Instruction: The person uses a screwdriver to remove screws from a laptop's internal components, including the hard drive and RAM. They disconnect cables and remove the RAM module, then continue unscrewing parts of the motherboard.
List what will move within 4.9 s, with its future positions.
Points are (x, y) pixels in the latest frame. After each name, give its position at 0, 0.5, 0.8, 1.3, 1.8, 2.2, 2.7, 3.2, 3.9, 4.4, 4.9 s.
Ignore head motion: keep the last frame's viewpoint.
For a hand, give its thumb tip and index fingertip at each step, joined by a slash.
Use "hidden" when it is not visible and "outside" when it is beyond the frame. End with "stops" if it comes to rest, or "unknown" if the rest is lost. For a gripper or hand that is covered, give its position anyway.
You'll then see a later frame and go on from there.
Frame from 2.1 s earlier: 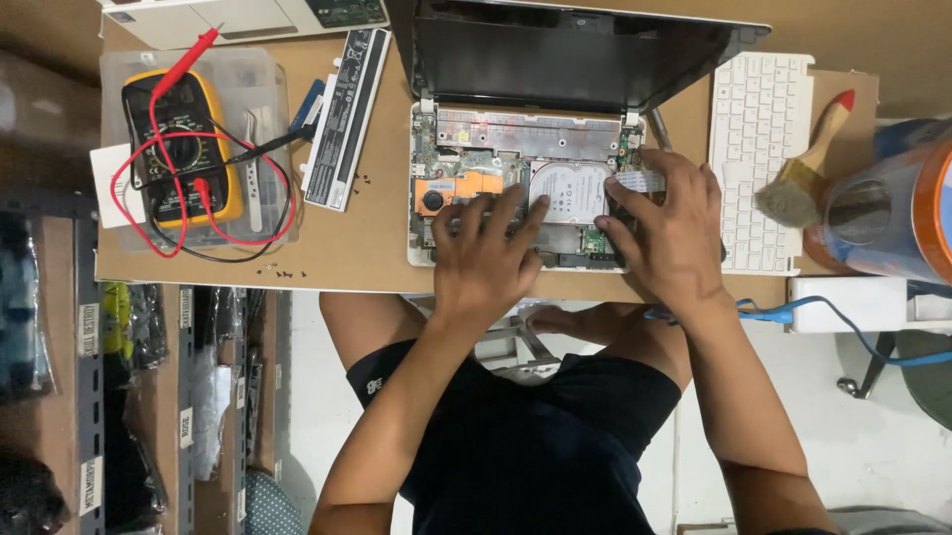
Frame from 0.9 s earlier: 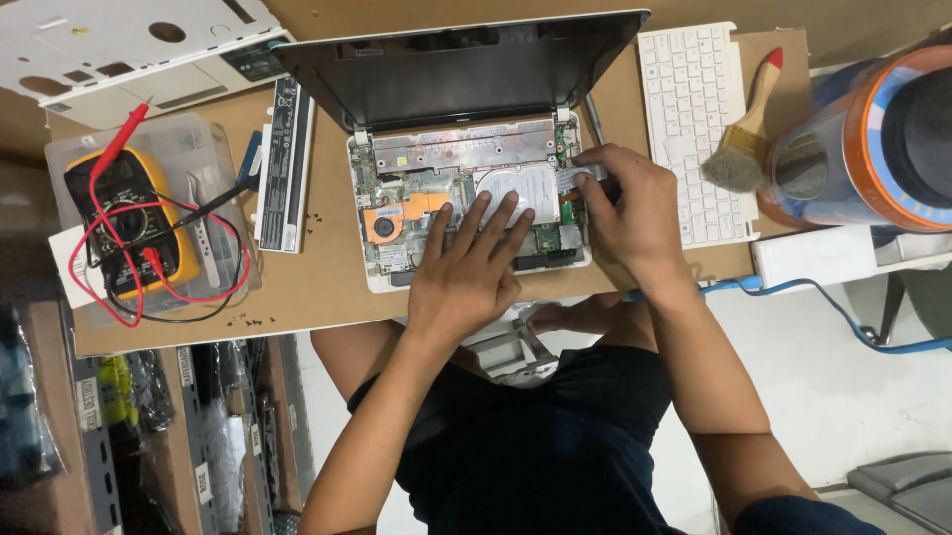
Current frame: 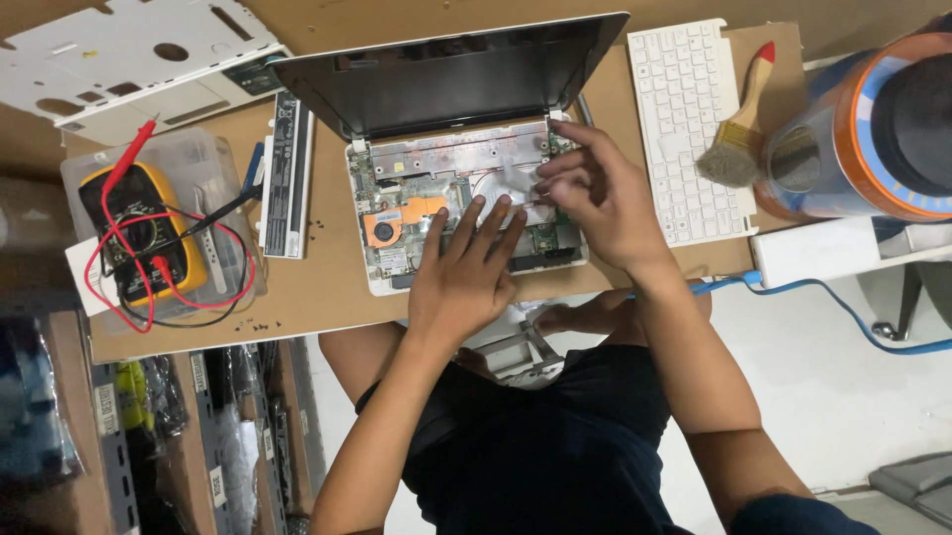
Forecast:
black-handled screwdriver: (586, 114) (586, 114) (586, 114) (616, 192) (668, 182) (690, 203) (699, 217) (721, 223) (654, 285) (656, 291) (667, 269)
wide white ribbon cable with blue ends: (524, 181) (508, 201) stops
tiny black screw: hidden hidden hidden hidden hidden hidden hidden hidden (501, 293) (504, 295) (493, 273)
left hand: (503, 272)/(522, 216) (496, 266)/(504, 222) (472, 253)/(476, 215) (344, 348)/(321, 345) (266, 343)/(256, 333) (312, 277)/(312, 263) (312, 233)/(318, 229) (391, 254)/(392, 249) (502, 302)/(481, 296) (503, 295)/(496, 302) (514, 281)/(474, 238)
right hand: (551, 182)/(558, 130) (651, 208)/(601, 170) (645, 218)/(645, 201) (613, 244)/(640, 205) (686, 238)/(708, 210) (737, 249)/(738, 219) (747, 257)/(745, 231) (776, 253)/(786, 217) (726, 285)/(727, 249) (732, 284)/(728, 257) (754, 259)/(755, 228)

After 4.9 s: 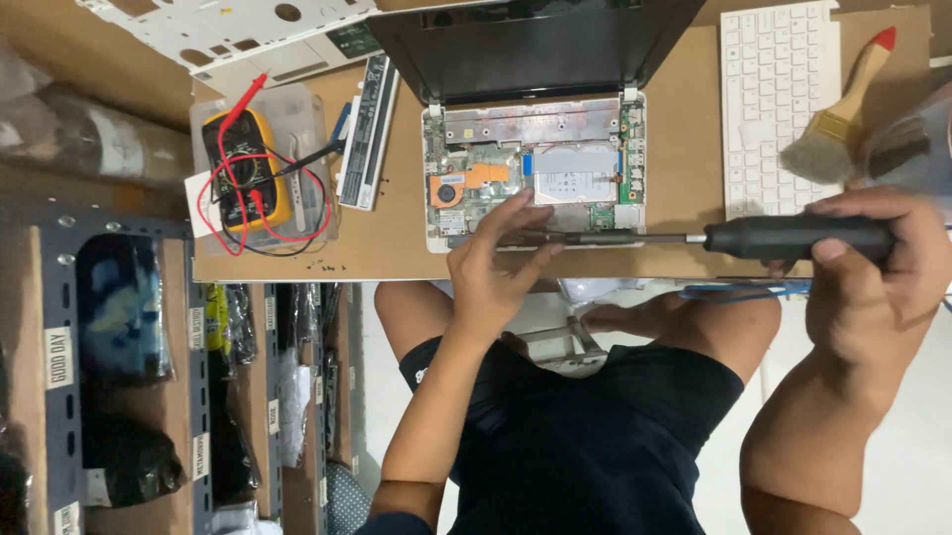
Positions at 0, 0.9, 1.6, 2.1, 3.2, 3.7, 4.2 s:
black-handled screwdriver: (716, 238) (688, 191) (662, 172) (649, 180) (650, 165) (623, 186) (615, 193)
tiny black screw: (541, 238) (592, 205) hidden hidden hidden hidden hidden
left hand: (560, 245)/(526, 195) (567, 238)/(582, 208) (656, 212)/(644, 154) (650, 204)/(659, 142) (657, 198)/(658, 149) (631, 202)/(630, 158) (647, 208)/(632, 160)
right hand: (820, 245)/(826, 214) (745, 191)/(749, 167) (639, 181)/(710, 150) (696, 182)/(689, 139) (636, 198)/(698, 142) (633, 200)/(665, 161) (658, 204)/(666, 179)

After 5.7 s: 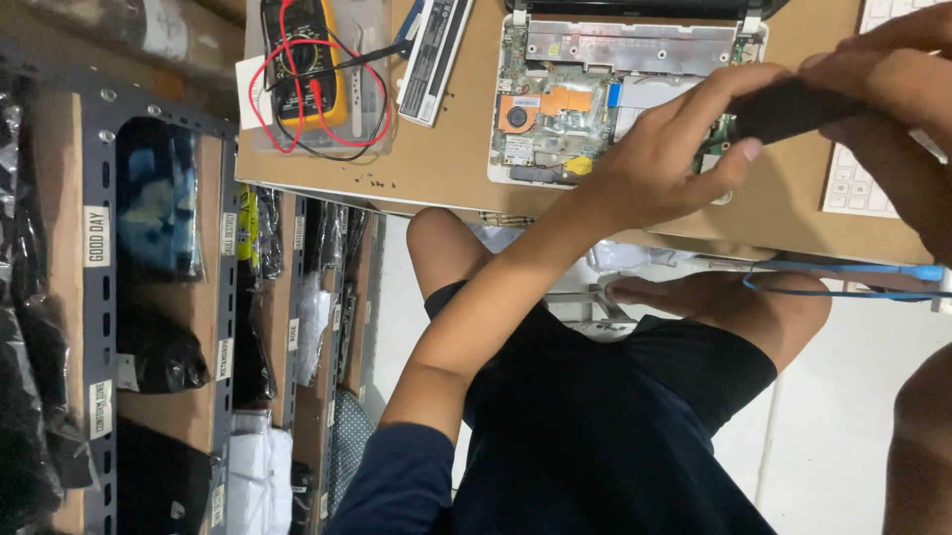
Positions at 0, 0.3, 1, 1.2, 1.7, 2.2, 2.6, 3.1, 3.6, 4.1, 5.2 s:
black-handled screwdriver: (762, 117) (757, 120) (774, 117) (810, 91) (769, 101) (775, 111) (790, 105) (772, 101) (774, 127) (898, 146) (759, 177)
left hand: (766, 166)/(787, 70) (764, 160)/(785, 84) (751, 156)/(789, 91) (787, 168)/(805, 57) (745, 146)/(784, 76) (760, 154)/(800, 71) (763, 162)/(788, 67) (739, 145)/(759, 82) (759, 144)/(779, 94) (550, 135)/(548, 109) (592, 144)/(606, 111)
right hand: (831, 122)/(826, 73) (801, 157)/(818, 34) (766, 139)/(871, 83) (755, 97)/(910, 107) unknown

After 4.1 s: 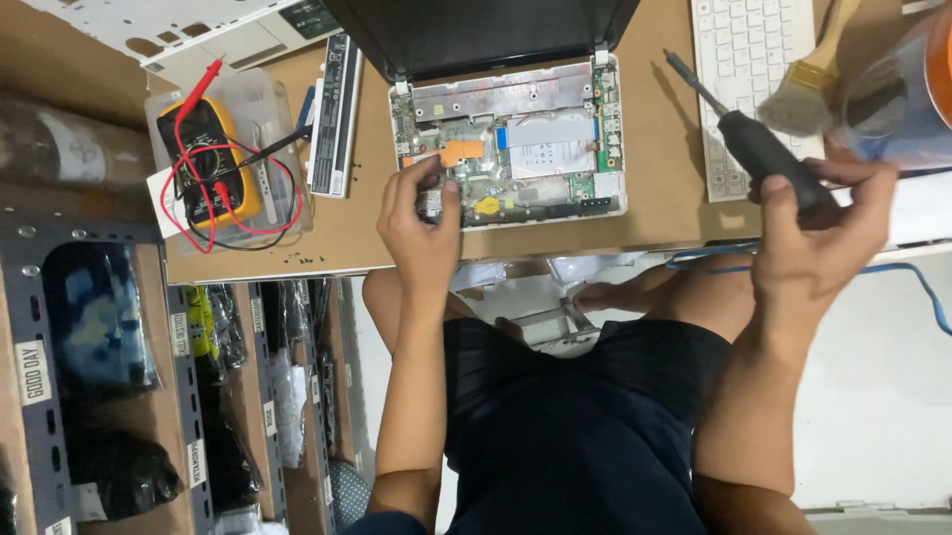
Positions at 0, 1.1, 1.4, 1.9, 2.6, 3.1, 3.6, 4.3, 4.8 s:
black-handled screwdriver: (738, 131) (599, 89) stops
wide white ribbon cable with blue ends: (547, 134) (510, 120) (511, 118) (526, 114) (543, 114) (529, 118) (506, 124) (502, 124) (497, 125)
left hand: (445, 181)/(438, 158) (493, 178)/(497, 147) (491, 173)/(488, 143) (486, 167)/(481, 148) (499, 133)/(498, 135) (470, 160)/(471, 143) (474, 172)/(489, 140) stops
right hand: (785, 178)/(820, 176) (533, 136)/(517, 116) (537, 131)/(517, 105) (534, 128)/(521, 108) (539, 130)/(525, 115) (528, 130)/(517, 122) (519, 137)/(514, 131) (512, 136)/(514, 136) (512, 137)/(509, 138)

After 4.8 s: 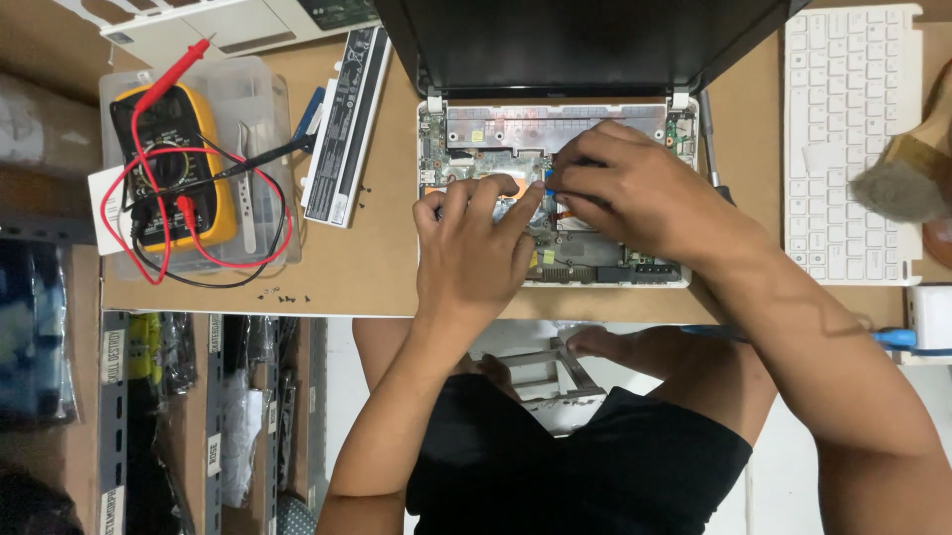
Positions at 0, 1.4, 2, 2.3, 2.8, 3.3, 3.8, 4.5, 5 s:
thin orange ribbon cable: (564, 215) (564, 215) (564, 215) (564, 215) (564, 215) (564, 215) (607, 195) (568, 200) (564, 204)
left hand: (509, 229)/(535, 194) (518, 225)/(537, 189) (508, 222)/(538, 187) (512, 225)/(539, 185) (507, 215)/(540, 187) (508, 220)/(536, 182) (545, 206)/(532, 210) (517, 222)/(523, 208) (509, 231)/(525, 206)
right hand: (564, 193)/(559, 193) (560, 200)/(558, 187) (575, 207)/(550, 185) (562, 199)/(554, 188) (564, 203)/(555, 187) (594, 195)/(573, 180) (605, 174)/(591, 167) (573, 196)/(560, 192) (572, 208)/(564, 197)

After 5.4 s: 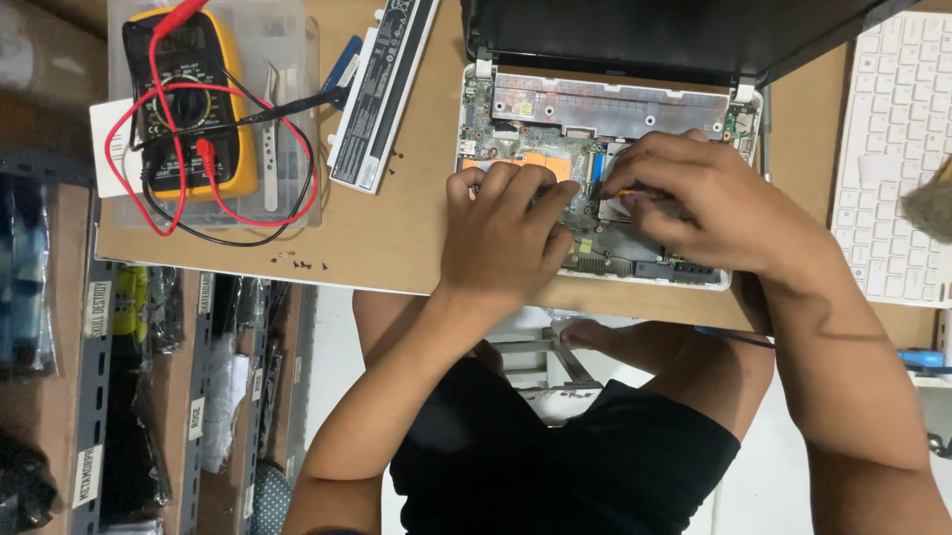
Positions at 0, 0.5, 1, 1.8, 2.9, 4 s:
thin orange ribbon cable: (626, 192) (601, 195) hidden hidden hidden hidden
left hand: (552, 216)/(570, 191) (555, 215)/(576, 189) (551, 214)/(578, 191) (557, 217)/(589, 191) stops
right hand: (631, 205)/(610, 192) (615, 199)/(615, 196) (612, 194)/(616, 186) stops

